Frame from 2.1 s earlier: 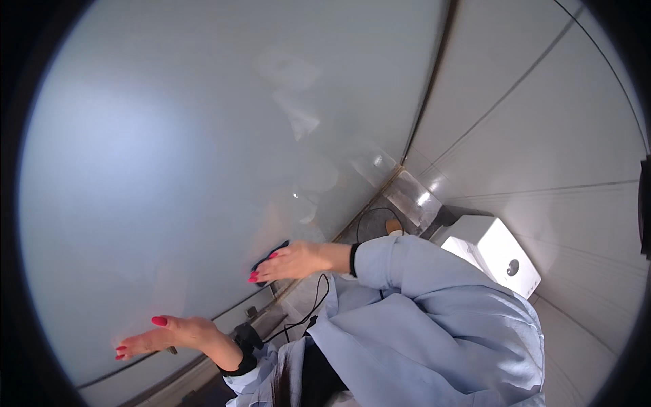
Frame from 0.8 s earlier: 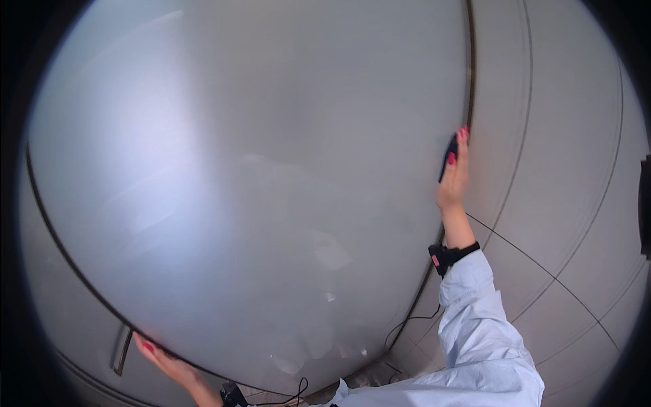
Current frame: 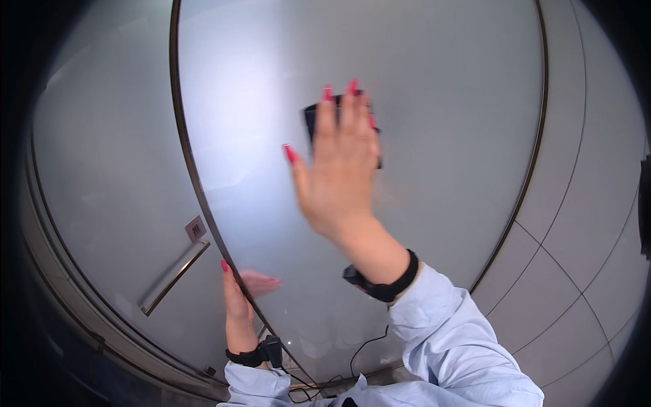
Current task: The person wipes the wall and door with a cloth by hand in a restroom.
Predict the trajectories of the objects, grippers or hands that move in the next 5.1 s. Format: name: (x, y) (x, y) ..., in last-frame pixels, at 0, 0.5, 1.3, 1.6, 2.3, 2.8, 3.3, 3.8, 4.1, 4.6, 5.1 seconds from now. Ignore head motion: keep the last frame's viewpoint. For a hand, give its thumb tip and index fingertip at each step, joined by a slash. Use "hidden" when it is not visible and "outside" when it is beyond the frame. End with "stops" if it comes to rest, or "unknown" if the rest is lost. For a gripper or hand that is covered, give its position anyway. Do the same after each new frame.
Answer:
dark navy cleaning cloth: (340, 128) (203, 185) (447, 87) (464, 91) (311, 97) (177, 149) (257, 101) (456, 70) (473, 76) (429, 122) (198, 178)
left hand: (219, 261)/(264, 281) (221, 270)/(259, 288) (206, 278)/(229, 285) (202, 285)/(216, 283) (212, 273)/(242, 286) (219, 270)/(253, 283) (217, 277)/(243, 284) (204, 280)/(229, 289) (205, 274)/(228, 281) (214, 273)/(243, 282) (223, 267)/(263, 276)
right hand: (291, 149)/(331, 92) (200, 208)/(179, 186) (449, 92)/(448, 62) (467, 95)/(466, 70) (272, 130)/(296, 71) (157, 191)/(152, 152) (255, 127)/(235, 97) (460, 76)/(456, 49) (472, 81)/(471, 57) (416, 122)/(440, 103) (190, 210)/(180, 174)

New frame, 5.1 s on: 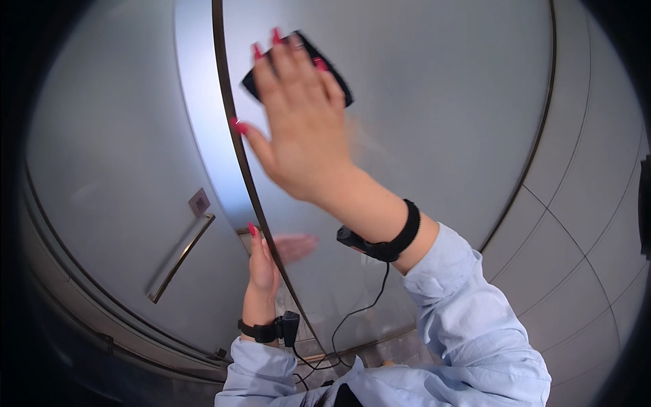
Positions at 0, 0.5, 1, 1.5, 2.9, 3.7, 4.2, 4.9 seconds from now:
dark navy cleaning cloth: (298, 73) (320, 278) (304, 196) (312, 284) (353, 302) (373, 299) (431, 173) (409, 284)
left hand: (248, 226)/(304, 237) (239, 224)/(303, 237) (221, 230)/(291, 233) (239, 227)/(301, 237) (218, 237)/(262, 248) (200, 250)/(230, 253) (188, 247)/(206, 250) (353, 249)/(317, 237)
right hand: (250, 127)/(266, 57) (323, 297)/(299, 288) (315, 227)/(291, 207) (312, 304)/(292, 295) (366, 310)/(349, 308) (381, 307)/(367, 305) (436, 209)/(427, 197) (419, 292)/(410, 292)

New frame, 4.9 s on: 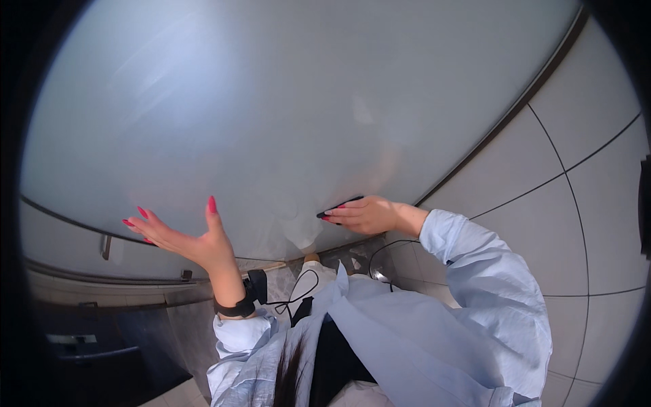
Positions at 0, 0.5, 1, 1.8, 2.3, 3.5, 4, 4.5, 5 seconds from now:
dark navy cleaning cloth: (340, 208) (395, 120) (384, 184) (408, 198) (469, 110) (426, 183) (380, 209) (339, 231) (317, 234)
left hand: (211, 194)/(141, 206) (236, 186)/(154, 193) unknown
right hand: (353, 220)/(340, 220) (402, 154)/(383, 144) (391, 205)/(377, 199) (399, 194)/(413, 197) (428, 128)/(477, 110) (424, 185)/(430, 181) (386, 208)/(387, 204) (353, 222)/(334, 218) (319, 219)/(298, 223)

